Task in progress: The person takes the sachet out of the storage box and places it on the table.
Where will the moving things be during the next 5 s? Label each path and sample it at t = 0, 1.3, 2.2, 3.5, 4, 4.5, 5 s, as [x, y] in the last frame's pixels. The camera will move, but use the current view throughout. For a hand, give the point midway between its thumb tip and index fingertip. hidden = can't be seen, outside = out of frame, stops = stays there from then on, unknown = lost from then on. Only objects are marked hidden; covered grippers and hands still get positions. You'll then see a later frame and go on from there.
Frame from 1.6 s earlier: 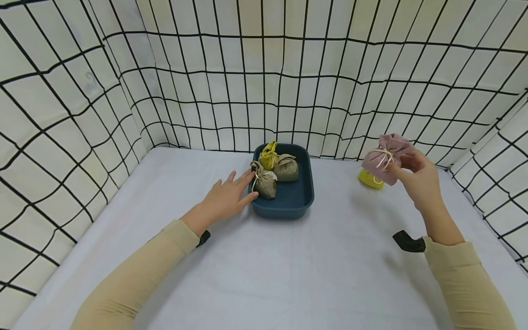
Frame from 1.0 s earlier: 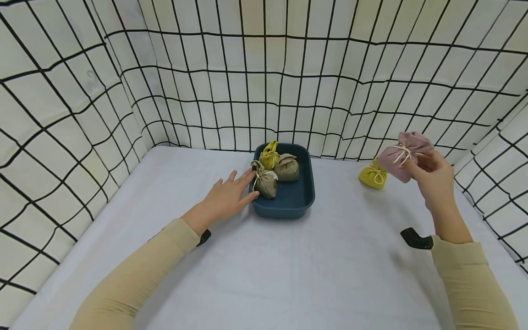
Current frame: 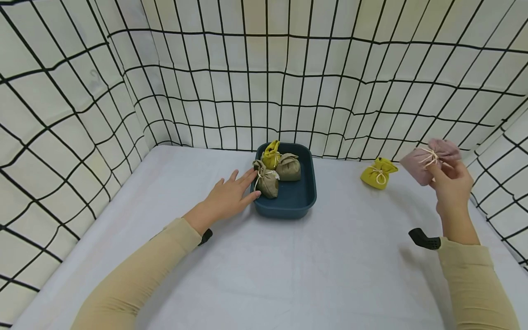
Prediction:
pink drawstring sachet: [427, 161] [414, 182] [413, 186] stops
right hand: [420, 156] [407, 177] [404, 181] [423, 181] [442, 177] [437, 162] [398, 157]

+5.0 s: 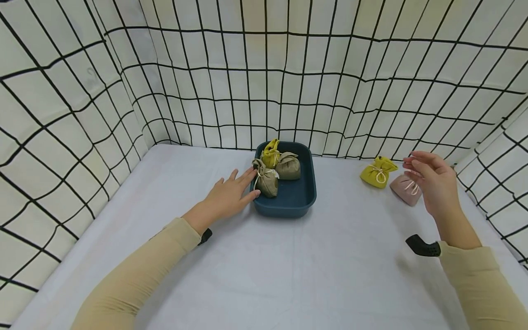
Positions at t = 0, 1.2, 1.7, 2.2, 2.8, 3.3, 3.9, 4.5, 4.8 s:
right hand: [398, 156] [315, 173] [288, 174] [275, 173] [266, 173] [262, 174] [257, 177] [256, 180] [255, 181]

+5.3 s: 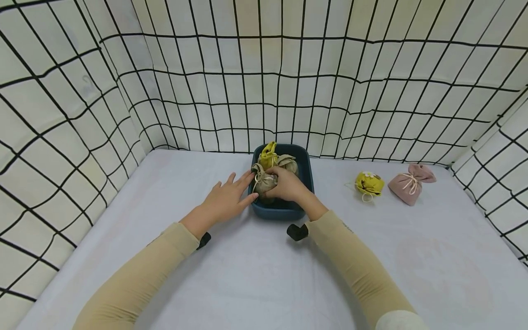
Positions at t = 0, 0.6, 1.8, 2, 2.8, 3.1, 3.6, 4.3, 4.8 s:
olive drawstring sachet: [265, 182] [275, 178] [289, 176] [292, 177] [309, 178] [318, 179] [325, 182] [345, 177] [360, 173]
right hand: [255, 182] [264, 175] [280, 173] [283, 173] [301, 176] [310, 176] [318, 180] [336, 174] [351, 172]

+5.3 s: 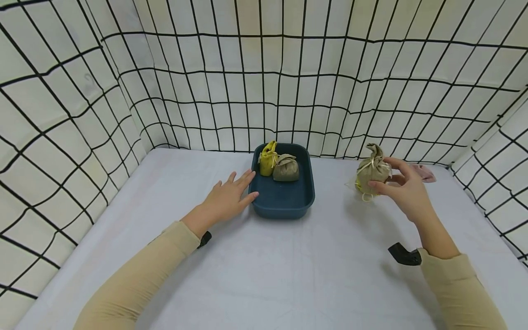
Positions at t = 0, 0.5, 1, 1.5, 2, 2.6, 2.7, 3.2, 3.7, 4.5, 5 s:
olive drawstring sachet: [373, 171] [390, 168] [406, 168] [422, 168] [442, 169] [457, 174] [458, 175] [462, 184] [459, 189] [448, 195] [446, 195]
right hand: [365, 170] [381, 166] [396, 166] [413, 164] [430, 165] [446, 171] [446, 172] [453, 181] [449, 185] [443, 192] [445, 194]

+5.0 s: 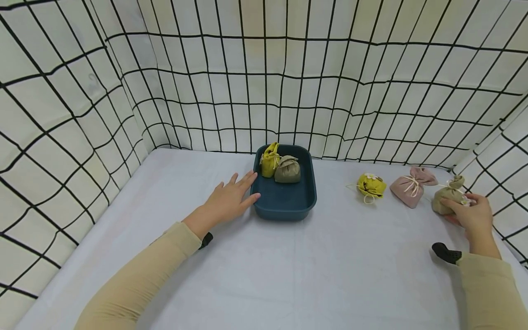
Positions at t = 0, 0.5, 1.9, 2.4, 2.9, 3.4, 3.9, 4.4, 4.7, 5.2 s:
right hand: [447, 196] [444, 197] [457, 171] [443, 161] [427, 156] [406, 157] [366, 157] [341, 160] [332, 164] [318, 163]

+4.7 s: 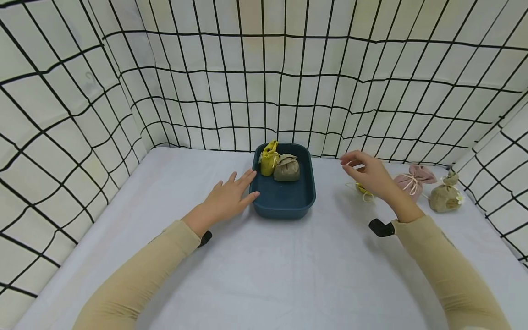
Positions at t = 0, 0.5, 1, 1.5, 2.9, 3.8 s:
right hand: [331, 163] [316, 161] [299, 162] [291, 164] [278, 165] [278, 168]

